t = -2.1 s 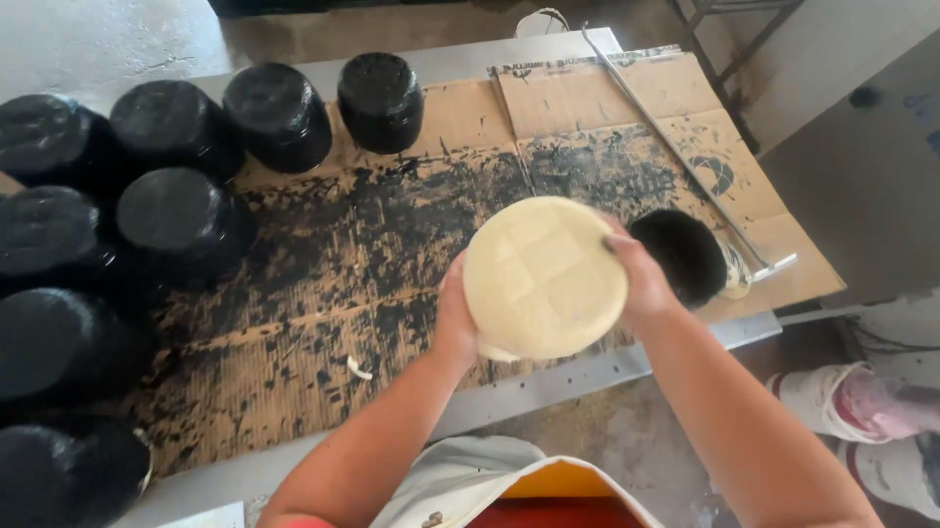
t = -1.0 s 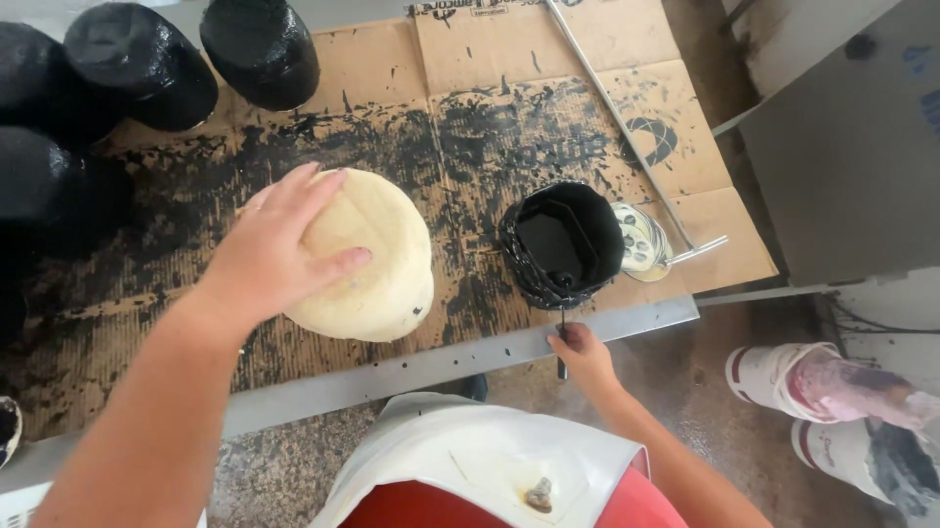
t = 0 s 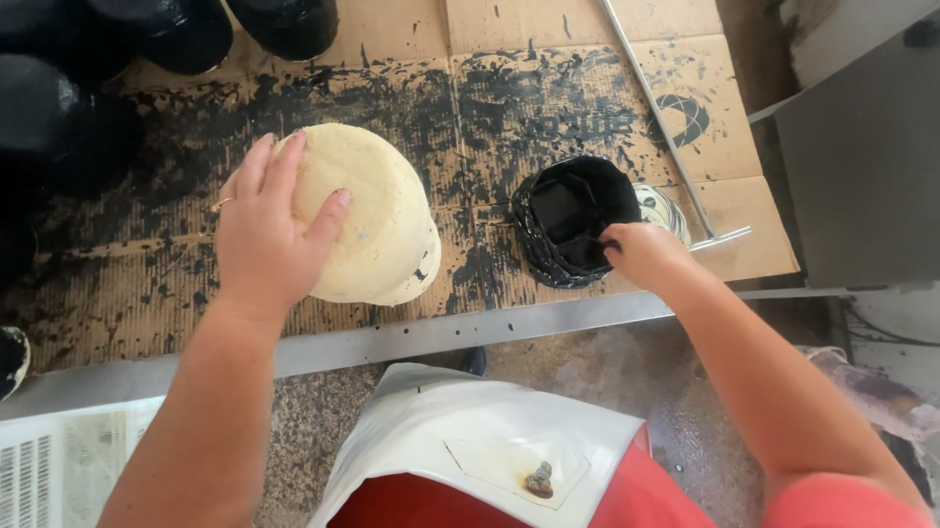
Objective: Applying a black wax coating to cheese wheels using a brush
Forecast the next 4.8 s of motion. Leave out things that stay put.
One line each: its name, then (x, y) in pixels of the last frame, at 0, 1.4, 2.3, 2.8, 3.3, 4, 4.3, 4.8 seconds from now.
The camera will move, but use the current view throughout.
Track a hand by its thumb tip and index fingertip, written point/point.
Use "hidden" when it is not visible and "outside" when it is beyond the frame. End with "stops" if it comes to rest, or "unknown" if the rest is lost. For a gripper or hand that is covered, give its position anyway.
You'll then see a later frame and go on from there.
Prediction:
pale cheese wheel: (352, 211) (346, 215) (350, 218) (346, 217) (312, 226) (290, 219) (277, 213) (289, 220)
small black paint roller: (590, 245) (644, 223) (603, 244) (612, 235) (373, 215) (368, 233) (261, 213) (261, 229)
left hand: (338, 195)/(299, 139) (335, 195)/(296, 139) (344, 198)/(297, 143) (297, 176)/(245, 135) (186, 183)/(253, 162) (158, 208)/(250, 150) (142, 182)/(238, 156) (143, 209)/(247, 158)
right hand: (611, 249)/(604, 242) (671, 252)/(661, 247) (628, 267)/(625, 254) (635, 255)/(630, 239) (451, 225)/(437, 203) (448, 252)/(430, 227) (332, 216)/(356, 208) (331, 220)/(355, 215)

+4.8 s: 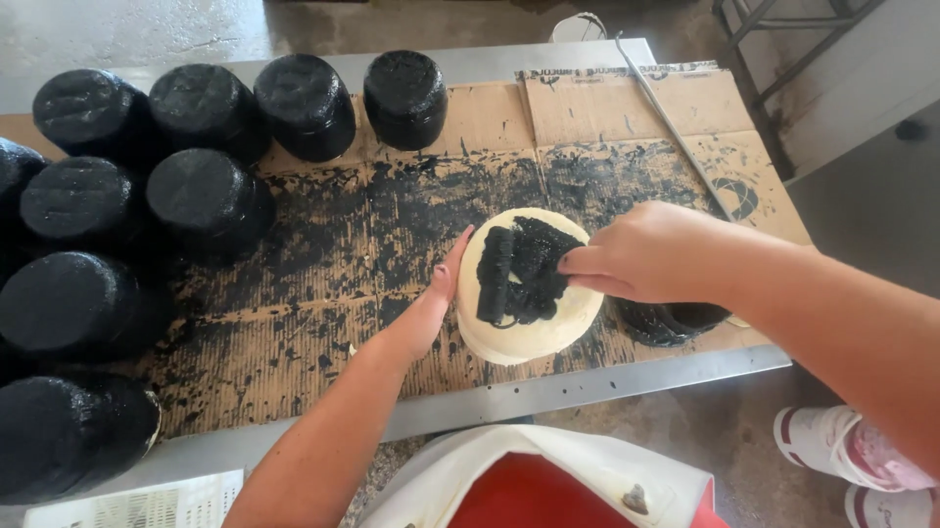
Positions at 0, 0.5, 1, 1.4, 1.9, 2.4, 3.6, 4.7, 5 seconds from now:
small black paint roller: (504, 289) (527, 314) (537, 289) (549, 255) (594, 245) (588, 250) (618, 269) (606, 229) (602, 232)
left hand: (435, 274)/(473, 233) (441, 268)/(479, 231) (447, 269)/(482, 232) (452, 269)/(482, 232) (460, 271)/(487, 230) (451, 268)/(481, 232) (459, 341)/(450, 267) (555, 356)/(469, 276) (548, 359)/(456, 270)
right hand: (580, 280)/(583, 277) (591, 282)/(593, 282) (587, 247)/(611, 262) (607, 215)/(615, 228) (661, 223)/(660, 227) (659, 261)/(656, 267) (675, 299)/(679, 295) (648, 272)/(650, 268) (656, 263)/(644, 265)

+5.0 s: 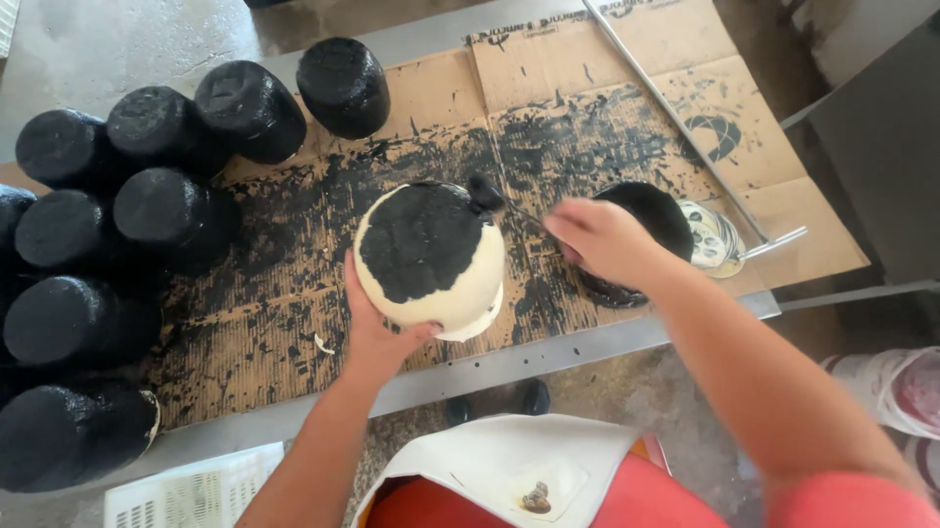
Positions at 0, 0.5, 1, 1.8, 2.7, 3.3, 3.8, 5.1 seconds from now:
small black paint roller: (496, 201) (518, 259) (510, 242) (517, 246) (506, 226) (499, 265) (507, 262) (524, 301)
left hand: (442, 336)/(347, 257) (430, 342)/(347, 255) (431, 351)/(351, 258) (424, 351)/(347, 260) (424, 348)/(345, 259) (429, 341)/(346, 251) (414, 340)/(340, 258) (416, 347)/(337, 270)
right hand: (554, 227)/(547, 231) (564, 287)/(555, 293) (542, 277)/(535, 286) (549, 282)/(542, 288) (546, 274)/(545, 278) (524, 331)/(527, 319) (536, 321)/(528, 325) (563, 333)/(555, 333)

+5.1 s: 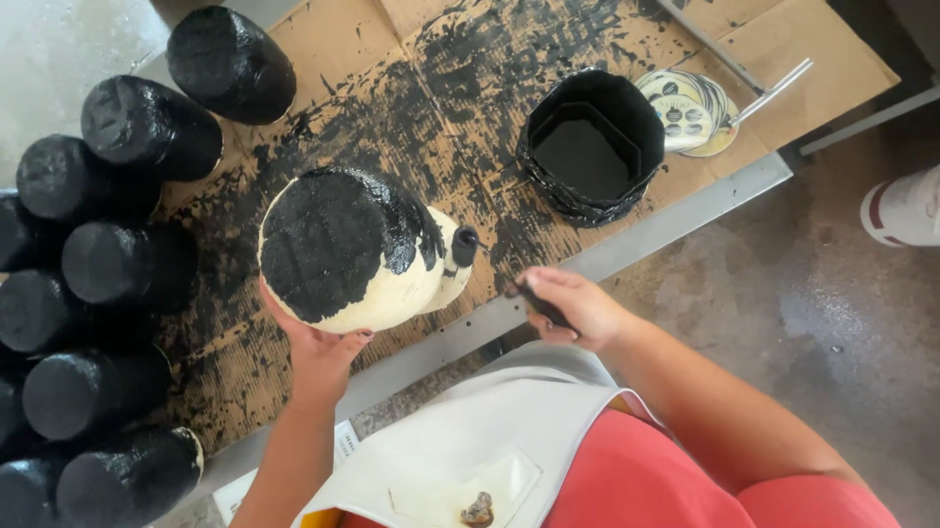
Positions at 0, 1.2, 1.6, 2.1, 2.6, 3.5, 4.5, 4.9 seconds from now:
small black paint roller: (477, 257) (454, 234) (418, 180) (419, 194) (427, 192) (442, 198) (599, 151) (590, 145)
left hand: (375, 341)/(263, 288) (386, 317)/(276, 295) (394, 310)/(285, 305) (400, 305)/(288, 300) (399, 307)/(292, 305) (401, 309)/(297, 306) (375, 320)/(281, 288) (376, 319)/(280, 287)
right hand: (528, 279)/(520, 282) (519, 270)/(505, 258) (482, 249)/(464, 232) (489, 242)/(472, 230) (492, 231)/(476, 226) (490, 228)/(477, 229) (626, 155)/(633, 150) (622, 143)/(623, 134)

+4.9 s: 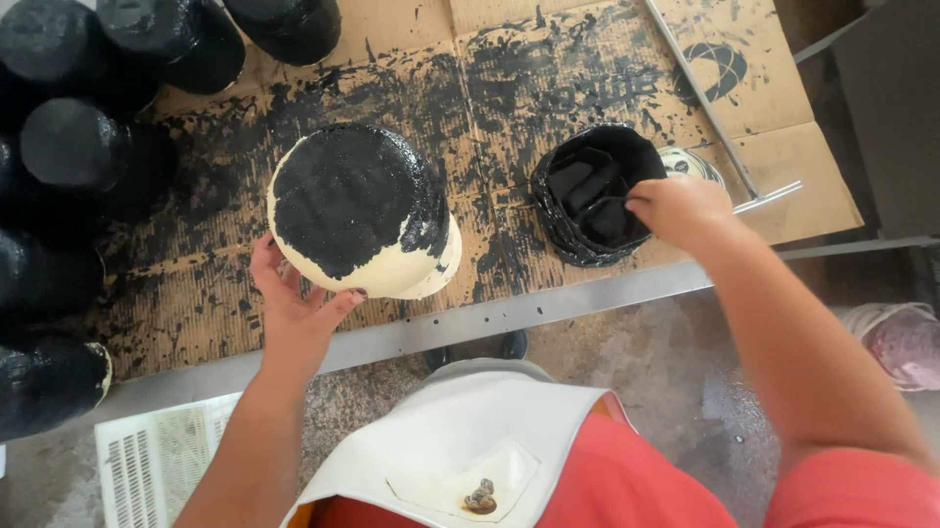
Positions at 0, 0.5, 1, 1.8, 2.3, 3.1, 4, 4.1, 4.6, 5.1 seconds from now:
small black paint roller: (602, 194) (647, 179) (620, 186) (481, 202) (474, 239) (462, 206) (427, 192) (408, 163) (450, 218) (445, 263)
left hand: (366, 294)/(279, 234) (358, 291)/(282, 234) (309, 279)/(259, 220) (306, 298)/(295, 237) (341, 304)/(294, 270) (346, 310)/(293, 273) (321, 329)/(297, 280) stops
right hand: (632, 202)/(633, 194) (688, 206)/(672, 209) (669, 230)/(661, 225) (536, 239)/(523, 233) (525, 273)/(513, 268) (499, 253)/(490, 254) (470, 256)/(473, 241) (456, 227)/(462, 218) (495, 277)/(486, 278) (481, 333)/(478, 315)

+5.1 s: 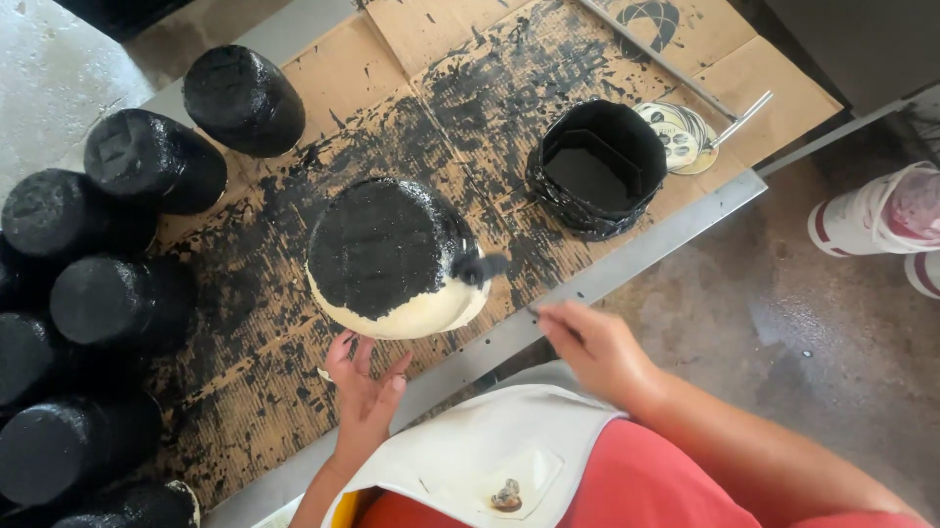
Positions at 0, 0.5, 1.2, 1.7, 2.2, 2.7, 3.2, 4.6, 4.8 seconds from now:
pale cheese wheel: (394, 258) (397, 256) (403, 256) (402, 260) (404, 259) (405, 259) (412, 246) (418, 236) (425, 236)
small black paint roller: (489, 274) (496, 276) (492, 231) (496, 234) (503, 244) (499, 230) (493, 190) (495, 196) (469, 177)
left hand: (398, 380)/(357, 337) (403, 388)/(362, 337) (409, 395)/(368, 337) (392, 372)/(344, 313) (431, 389)/(382, 341) (444, 389)/(388, 342) (467, 387)/(420, 335) (466, 323)/(443, 299) (470, 322)/(451, 299)
right hand: (547, 325)/(537, 311) (551, 319)/(542, 309) (533, 269)/(525, 279) (544, 261)/(539, 268) (553, 273)/(547, 282) (551, 265)/(543, 269) (554, 225)/(543, 226) (552, 219)/(559, 226) (521, 204)/(517, 217)

